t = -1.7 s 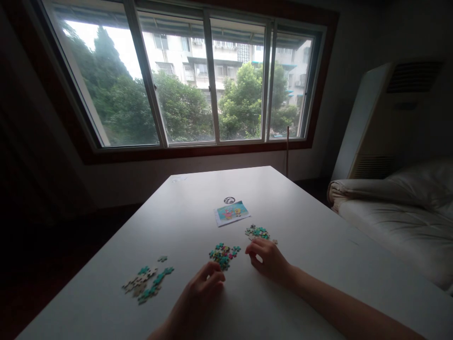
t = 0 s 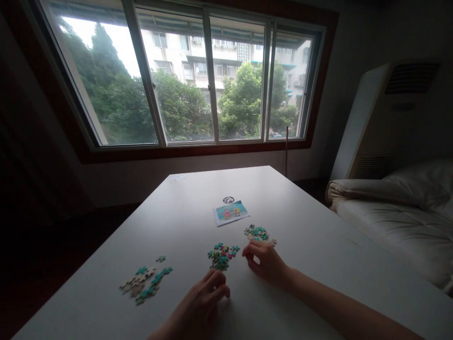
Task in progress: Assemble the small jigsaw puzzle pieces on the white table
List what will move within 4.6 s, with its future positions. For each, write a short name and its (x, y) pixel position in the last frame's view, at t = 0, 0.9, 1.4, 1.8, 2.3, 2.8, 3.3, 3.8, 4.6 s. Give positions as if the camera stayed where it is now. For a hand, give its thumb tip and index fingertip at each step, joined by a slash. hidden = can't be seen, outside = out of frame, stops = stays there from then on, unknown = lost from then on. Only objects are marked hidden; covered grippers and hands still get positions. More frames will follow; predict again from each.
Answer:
left hand: (204, 310)/(228, 303) (218, 292)/(235, 288) (219, 293)/(240, 286) (225, 297)/(238, 290) (230, 294)/(238, 287) (231, 292)/(232, 286) (231, 291)/(231, 288) (230, 289)/(232, 288) (228, 287)/(229, 295)
right hand: (252, 258)/(245, 261) (233, 311)/(233, 296) (231, 296)/(239, 301) (232, 292)/(229, 285) (232, 288)/(236, 295) (231, 290)/(235, 294) (234, 295)/(233, 293) (236, 291)/(239, 293) (232, 283)/(236, 298)

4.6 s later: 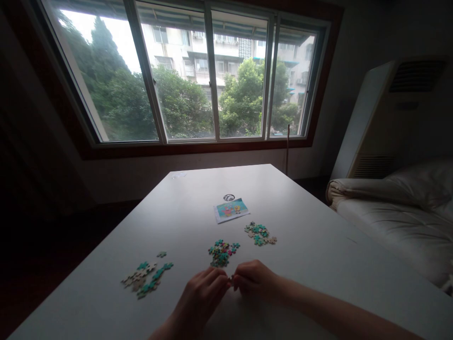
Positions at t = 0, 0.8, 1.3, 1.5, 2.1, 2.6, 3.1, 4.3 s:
left hand: (229, 284)/(229, 291) (232, 288)/(233, 283) (231, 286)/(228, 286) (232, 286)/(227, 289) (232, 288)/(230, 284) (230, 284)/(237, 274) (230, 288)/(234, 283) (232, 290)/(231, 293)
right hand: (233, 279)/(236, 294) (235, 285)/(237, 291) (236, 287)/(233, 287) (235, 284)/(232, 285) (238, 285)/(236, 287) (239, 284)/(238, 291) (241, 286)/(238, 294) (236, 285)/(238, 289)

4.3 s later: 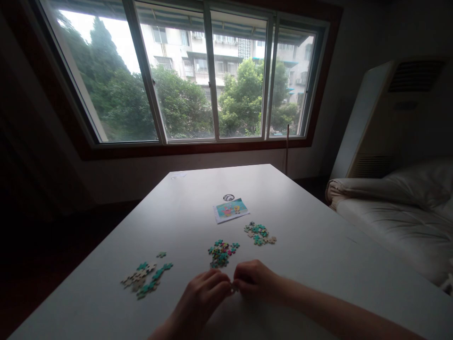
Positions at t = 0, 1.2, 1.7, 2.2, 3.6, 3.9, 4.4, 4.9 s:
left hand: (232, 291)/(231, 293) (231, 287)/(232, 281) (230, 286)/(232, 285) (230, 285)/(233, 280) (232, 289)/(235, 280) (231, 291)/(235, 281) (231, 289)/(232, 287) (230, 289)/(236, 281)

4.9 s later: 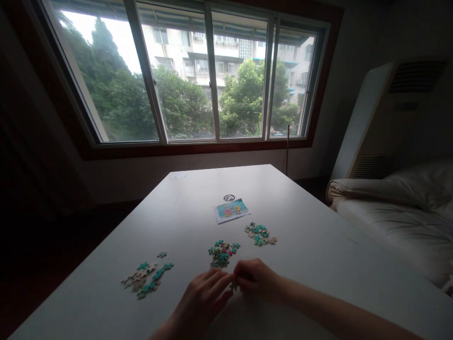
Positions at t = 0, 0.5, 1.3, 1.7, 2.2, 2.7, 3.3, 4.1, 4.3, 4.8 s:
left hand: (230, 290)/(237, 281) (229, 288)/(237, 284) (227, 289)/(231, 291) (230, 291)/(232, 292) (231, 292)/(233, 278) (229, 286)/(230, 294) (228, 284)/(239, 278) (203, 261)/(210, 245) (191, 257)/(198, 242) (186, 251)/(180, 238)

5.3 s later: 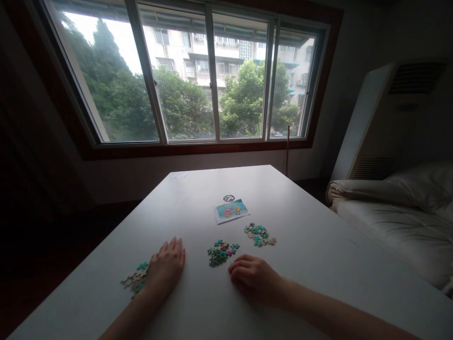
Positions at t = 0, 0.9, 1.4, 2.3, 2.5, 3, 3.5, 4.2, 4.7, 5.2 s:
left hand: (180, 250)/(179, 240) (165, 265)/(170, 260) (164, 265)/(170, 261) (160, 260)/(169, 256) (161, 258)/(170, 255) (163, 258)/(172, 252) (166, 260)/(173, 253) (184, 246)/(183, 248) (216, 280)/(224, 274) (224, 297)/(233, 290)
right hand: (237, 281)/(233, 287) (238, 282)/(233, 287) (237, 282)/(233, 287) (238, 282)/(233, 286) (237, 282)/(233, 286) (237, 282)/(233, 287) (237, 282)/(233, 286) (238, 283)/(233, 287) (237, 285)/(230, 280) (234, 294)/(233, 294)

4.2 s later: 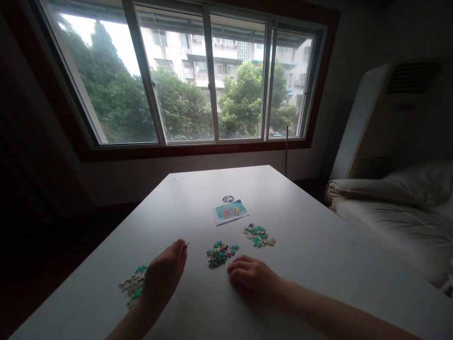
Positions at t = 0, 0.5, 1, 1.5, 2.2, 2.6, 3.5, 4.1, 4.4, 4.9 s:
teal jigsaw piece: (186, 244) hidden hidden hidden (229, 290) (229, 293) (231, 294) (232, 296) (231, 294) hidden
left hand: (183, 248)/(182, 250) (215, 282)/(223, 276) (224, 299)/(233, 292) (226, 302)/(235, 294) (226, 299)/(232, 294) (226, 298)/(226, 302) (228, 302)/(228, 304) (229, 303)/(229, 305) (227, 302)/(230, 302) (230, 305)/(235, 299)
right hand: (237, 285)/(233, 289) (236, 287)/(229, 282) (233, 296)/(232, 297) (234, 294)/(233, 296) (236, 291)/(236, 296) (233, 298)/(235, 298) (235, 297)/(238, 299) (235, 297)/(239, 299) (234, 296)/(237, 298) (241, 296)/(240, 300)

